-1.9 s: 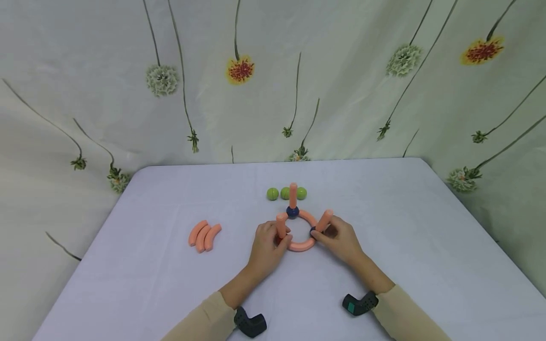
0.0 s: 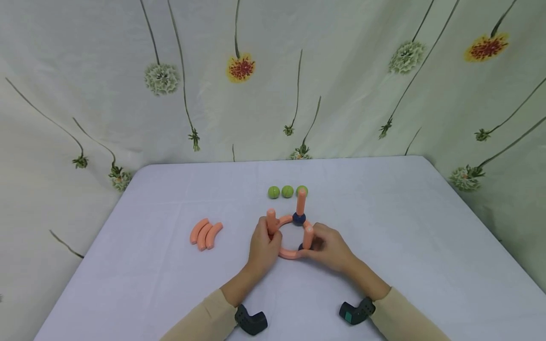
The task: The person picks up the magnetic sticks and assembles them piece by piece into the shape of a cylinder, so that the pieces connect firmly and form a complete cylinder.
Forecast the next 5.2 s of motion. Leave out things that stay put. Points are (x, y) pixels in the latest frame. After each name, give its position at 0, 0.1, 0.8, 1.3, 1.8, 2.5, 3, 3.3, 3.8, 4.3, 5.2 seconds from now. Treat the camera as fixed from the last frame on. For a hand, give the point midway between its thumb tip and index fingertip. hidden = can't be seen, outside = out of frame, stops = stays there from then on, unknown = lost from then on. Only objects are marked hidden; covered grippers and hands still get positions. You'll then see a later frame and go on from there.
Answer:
pink magnetic ring frame with upright sticks: (292, 235) (291, 235) (285, 239) (283, 241) stops
right hand: (292, 250) (291, 251) (282, 257) (275, 264) (270, 265) (298, 249) (312, 215) (304, 199) (293, 190) (289, 190) (298, 193)

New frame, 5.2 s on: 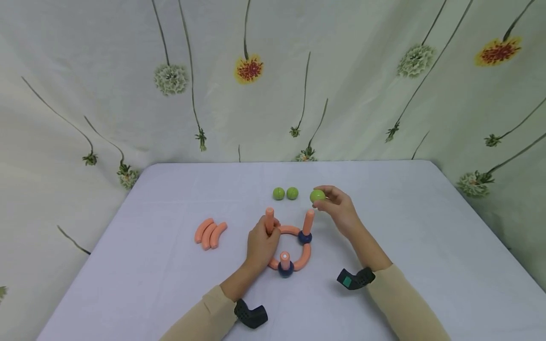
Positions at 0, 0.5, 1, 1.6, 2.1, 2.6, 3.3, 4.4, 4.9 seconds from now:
pink magnetic ring frame with upright sticks: (288, 246) (288, 246) (287, 247) (288, 246) (288, 246) (290, 245) (290, 243) (314, 242) (308, 252)
green magnetic ball: (317, 197) (315, 202) (313, 205) (313, 207) (313, 207) (317, 206) (320, 205) (309, 187) (297, 196)
left hand: (266, 226) (266, 226) (267, 226) (266, 226) (266, 227) (267, 227) (268, 224) (284, 240) (283, 230)
right hand: (304, 195) (301, 202) (300, 204) (296, 214) (292, 238) (294, 237) (296, 235) (302, 222) (294, 228)

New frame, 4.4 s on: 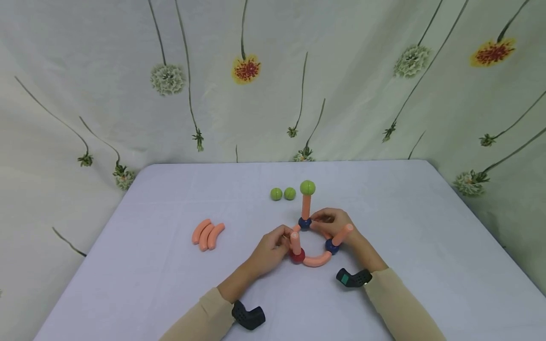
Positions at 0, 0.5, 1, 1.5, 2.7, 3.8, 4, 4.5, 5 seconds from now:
pink magnetic ring frame with upright sticks: (312, 242) (306, 252) (296, 256) (287, 245) (283, 241) (284, 241) (284, 240) (281, 243) (281, 246)
green magnetic ball: (307, 188) (295, 196) (283, 203) (269, 198) (262, 196) (266, 196) (264, 196) (258, 200) (254, 206)
left hand: (282, 241) (281, 231) (281, 232) (269, 224) (262, 221) (262, 222) (262, 222) (259, 228) (258, 233)
right hand: (300, 222) (292, 228) (284, 233) (292, 224) (287, 231) stops

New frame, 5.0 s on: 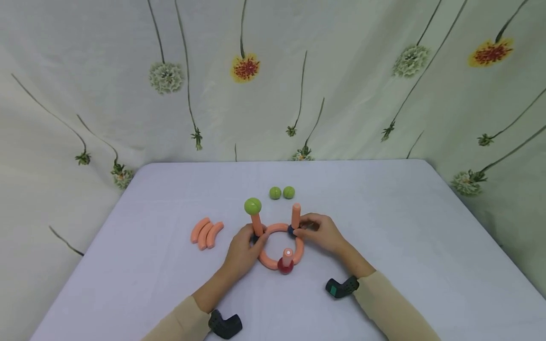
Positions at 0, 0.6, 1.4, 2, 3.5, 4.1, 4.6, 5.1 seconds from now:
green magnetic ball: (253, 206) (257, 207) (258, 208) (258, 208) (257, 207) (257, 208) (257, 208) (263, 212)
green magnetic ball: (288, 192) (288, 192) (288, 192) (292, 192) (298, 198) (298, 199) (298, 199) (295, 191)
right hand: (284, 226) (288, 224) (282, 190) (280, 192) (285, 198) (282, 206) (284, 229) (282, 222)

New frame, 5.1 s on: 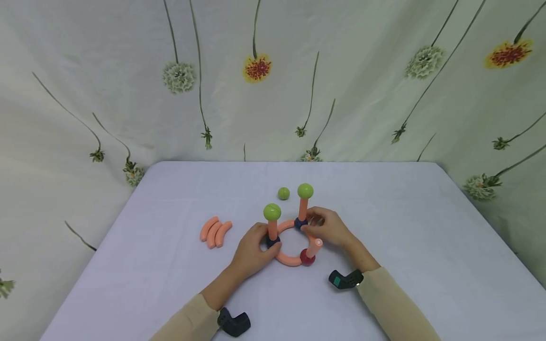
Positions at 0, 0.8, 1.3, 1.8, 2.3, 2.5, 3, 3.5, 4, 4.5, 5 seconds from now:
green magnetic ball: (272, 212) (289, 222) stops
curved pink magnetic stick: (221, 233) (221, 233) (223, 231) (225, 229) (228, 229) (228, 225) (236, 220) (256, 210) (277, 197) (284, 198) (286, 199)
left hand: (268, 237) (275, 247) (254, 230) (213, 228) (215, 232) (214, 230) (227, 220) (250, 208) (272, 194) (278, 194) (280, 195)

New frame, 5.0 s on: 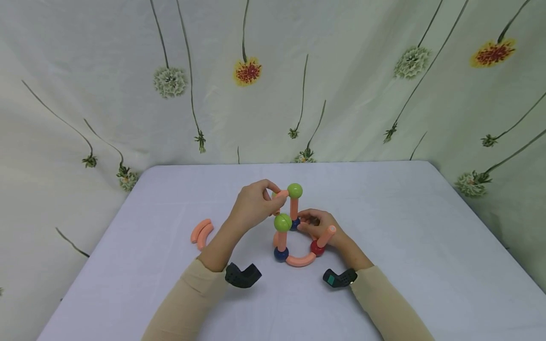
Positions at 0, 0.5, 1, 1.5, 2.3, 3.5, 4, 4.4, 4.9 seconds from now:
pink magnetic ring frame with upright sticks: (298, 242) (298, 242) (298, 241) (298, 242) (288, 238) (281, 232) (281, 237) stops
green magnetic ball: (295, 190) (295, 191) (294, 190) (293, 191) (278, 191) (264, 187) (259, 195) stops
curved pink magnetic stick: (277, 200) (278, 201) (276, 202) (276, 202) (265, 204) (259, 204) (259, 215) stops
left hand: (272, 196) (273, 197) (268, 217) (278, 222) (272, 218) (261, 218) (259, 222) stops

